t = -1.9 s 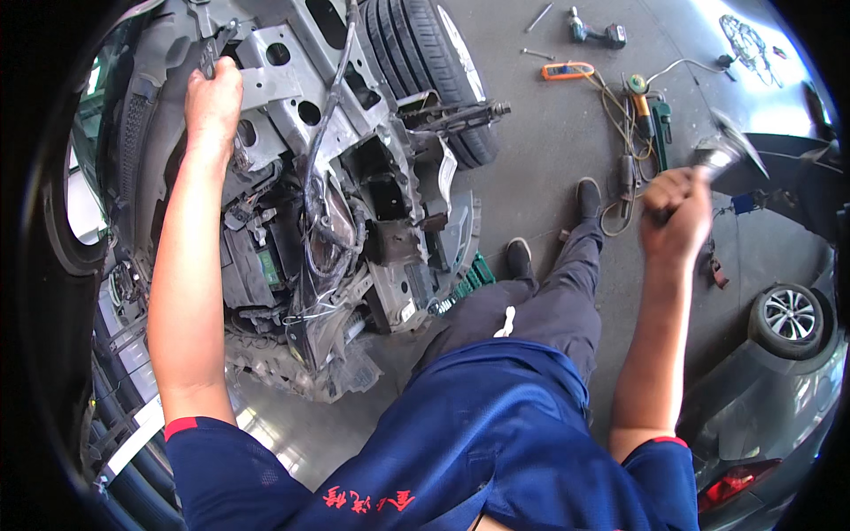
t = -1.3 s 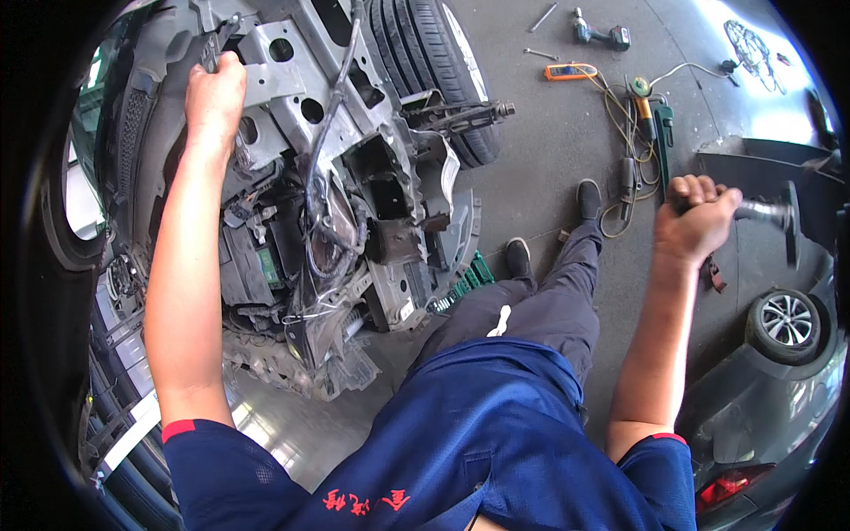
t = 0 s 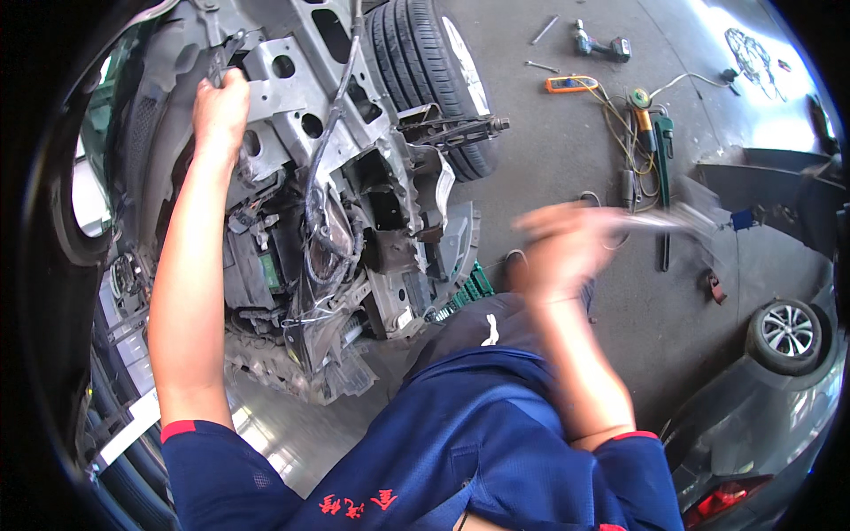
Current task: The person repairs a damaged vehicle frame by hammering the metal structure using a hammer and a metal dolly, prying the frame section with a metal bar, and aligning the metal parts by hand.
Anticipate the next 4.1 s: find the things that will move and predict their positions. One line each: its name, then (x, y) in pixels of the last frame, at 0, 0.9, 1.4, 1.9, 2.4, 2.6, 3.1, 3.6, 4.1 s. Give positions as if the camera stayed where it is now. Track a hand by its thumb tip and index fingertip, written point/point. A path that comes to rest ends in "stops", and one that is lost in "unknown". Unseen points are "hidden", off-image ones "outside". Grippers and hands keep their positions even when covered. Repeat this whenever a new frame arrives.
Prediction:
steel hammer with metal handle: (637, 220) (635, 154) (563, 154) (450, 198) (442, 206) (638, 184) (504, 188) (435, 202) (615, 245)
left hand: (232, 73)/(220, 82) (235, 70)/(224, 75) (234, 70)/(223, 80) (234, 70)/(229, 81) (231, 71)/(222, 80) (230, 71)/(226, 79) (233, 70)/(216, 80) (226, 74)/(218, 85) (257, 98)/(252, 87)
right hand: (610, 197)/(575, 207) (615, 186)/(600, 200) (555, 193)/(548, 217) (446, 220)/(446, 242) (422, 213)/(416, 239) (629, 209)/(617, 226) (501, 197)/(499, 217) (416, 212)/(418, 235) (607, 252)/(612, 264)

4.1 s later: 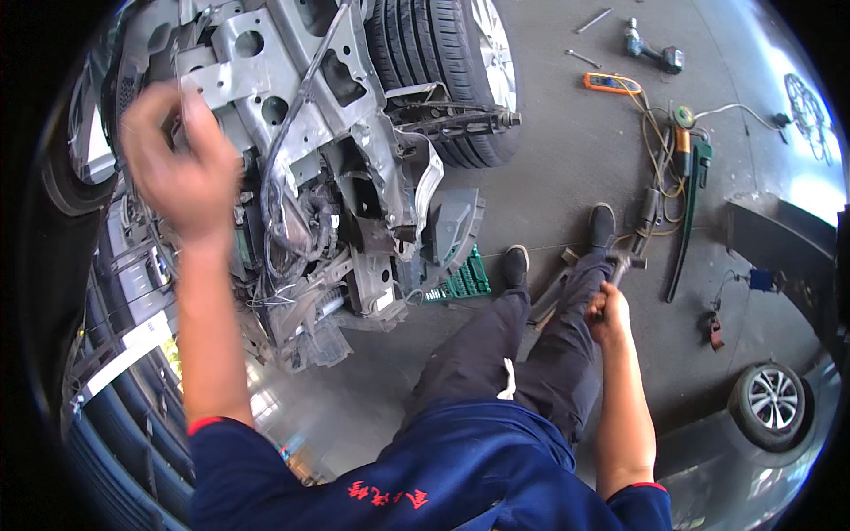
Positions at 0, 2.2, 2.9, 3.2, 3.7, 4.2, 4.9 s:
steel hammer with metal handle: (616, 276) (452, 144) (466, 147) (454, 145) (445, 140) (428, 170) (462, 164)
left hand: (191, 101)/(187, 88) (392, 153)/(369, 148) (391, 153)/(367, 151) (391, 151)/(368, 150) (393, 152)/(370, 147) (390, 162)/(370, 157) (393, 156)/(371, 152)
right hand: (606, 281)/(607, 297) (444, 163)/(432, 185) (444, 168)/(440, 189) (438, 171)/(436, 190) (437, 156)/(434, 183) (418, 196)/(417, 219) (434, 195)/(431, 217)

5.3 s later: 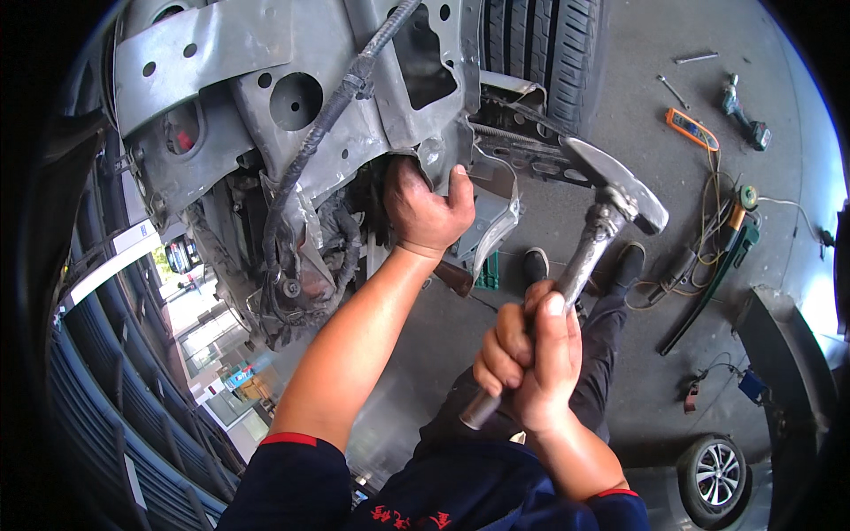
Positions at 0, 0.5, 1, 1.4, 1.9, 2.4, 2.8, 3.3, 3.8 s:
steel hammer with metal handle: (579, 268) (492, 261) (622, 300) (597, 293) (593, 245) (621, 244) (634, 249) hidden hidden
left hand: (461, 168)/(431, 150) (456, 169)/(425, 153) (437, 170)/(414, 148) (436, 162)/(426, 148) (435, 160)/(423, 145) (445, 154)/(422, 112) (458, 174)/(431, 119) (453, 180)/(437, 149) (461, 184)/(420, 120)
right hand: (546, 297)/(527, 311) (458, 290)/(455, 300) (609, 317)/(608, 330) (590, 304)/(593, 314) (596, 263)/(602, 265) (612, 252)/(613, 258) (626, 262)/(634, 263) (609, 241)/(612, 238) (592, 251)/(598, 249)

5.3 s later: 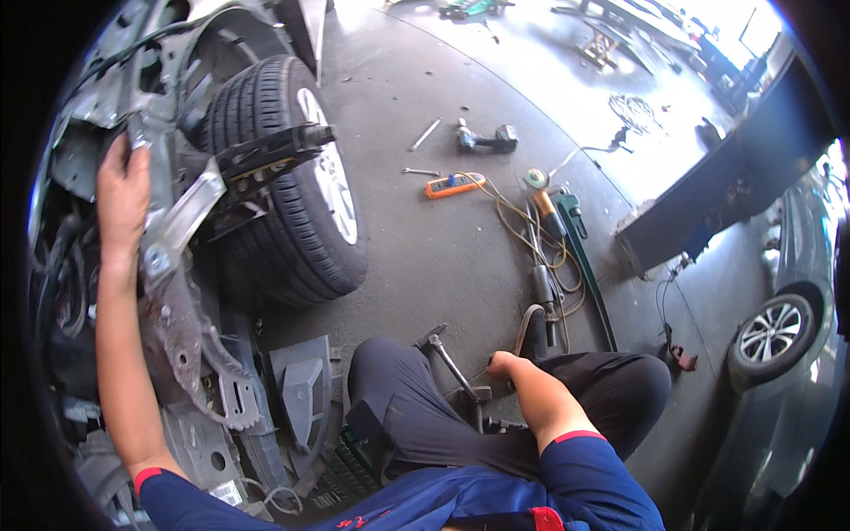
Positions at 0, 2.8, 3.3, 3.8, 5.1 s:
flat steel chisel bar: (425, 134) (425, 134) (425, 134) (425, 134) (407, 198)
right hand: (489, 371)/(492, 370) (490, 335)/(499, 339) (464, 204)/(467, 206) (427, 166)/(423, 160) (419, 191)/(411, 190)

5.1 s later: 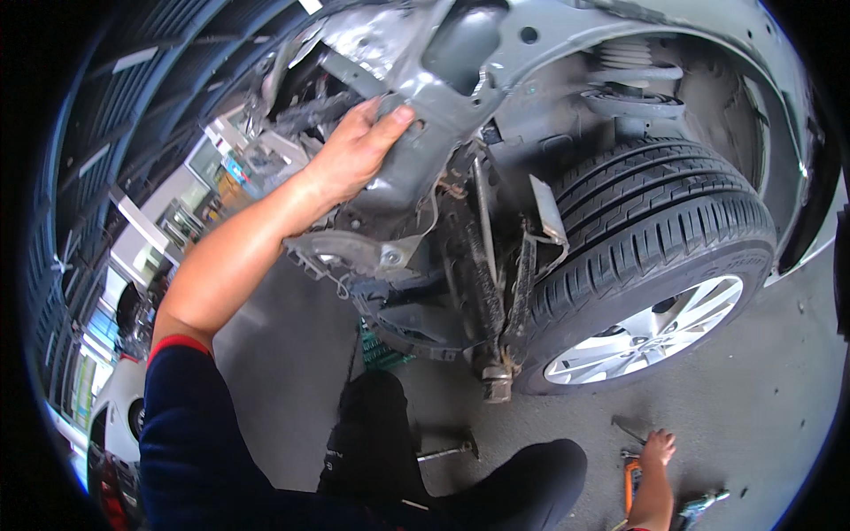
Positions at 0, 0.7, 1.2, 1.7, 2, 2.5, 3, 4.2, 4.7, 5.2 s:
flat steel chisel bar: (637, 435) (741, 426) (333, 111) (336, 135) (354, 144) (350, 143) (353, 136) (346, 136) (360, 138) (358, 142)
left hand: (410, 105)/(428, 109) (445, 117)/(455, 120) (294, 123)/(357, 119) (352, 158)/(368, 150) (367, 166)/(383, 155) (369, 167)/(386, 150) (376, 162)/(384, 150) (373, 158)/(366, 144) (376, 160)/(376, 131) (378, 154)/(382, 129)
right hand: (650, 448)/(654, 438) (745, 433)/(748, 407) (299, 121)/(329, 94) (523, 75)/(529, 58) (534, 60)/(539, 43) (596, 33)/(599, 43) (585, 39)/(588, 48) (581, 34)/(578, 42) (570, 32)/(575, 42) (564, 29)/(582, 31)

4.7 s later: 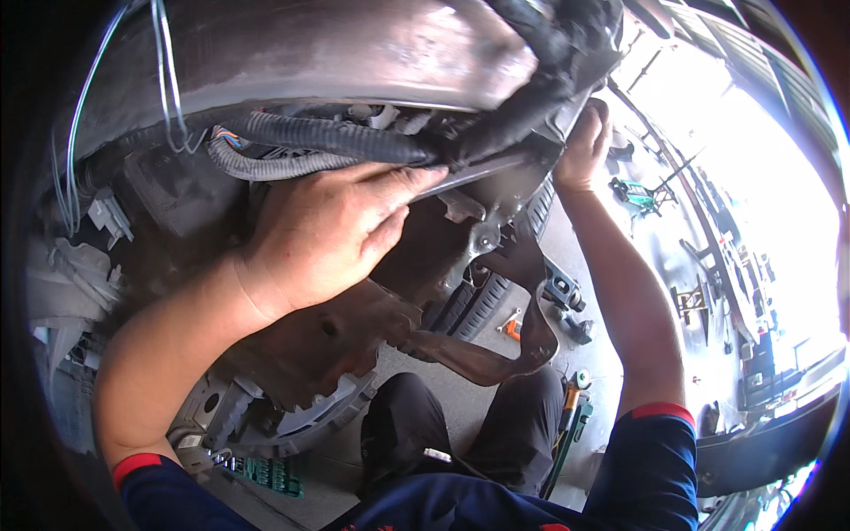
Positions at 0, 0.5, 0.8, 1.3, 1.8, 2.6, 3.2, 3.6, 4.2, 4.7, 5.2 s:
flat steel chisel bar: (452, 179) (441, 174) (441, 171) (392, 181) (391, 170) (389, 155) (366, 206) (385, 208) (407, 209) (386, 241) (359, 246)
left hand: (404, 209)/(447, 165) (392, 200)/(431, 160) (394, 206)/(429, 164) (384, 209)/(395, 169) (342, 207)/(347, 159) (377, 199)/(367, 157) (355, 233)/(353, 187) (368, 238)/(368, 193) (378, 248)/(390, 199) (372, 261)/(367, 217) (335, 300)/(334, 248)
right hand: (588, 110)/(575, 108) (585, 106)/(577, 101) (581, 104)/(576, 97) (577, 131)/(585, 123) (576, 138)/(588, 128) (574, 130)/(583, 127) (563, 140)/(574, 126) (607, 247)/(613, 236) (573, 304)/(563, 280) (521, 185)/(523, 197) (577, 342)/(571, 334)

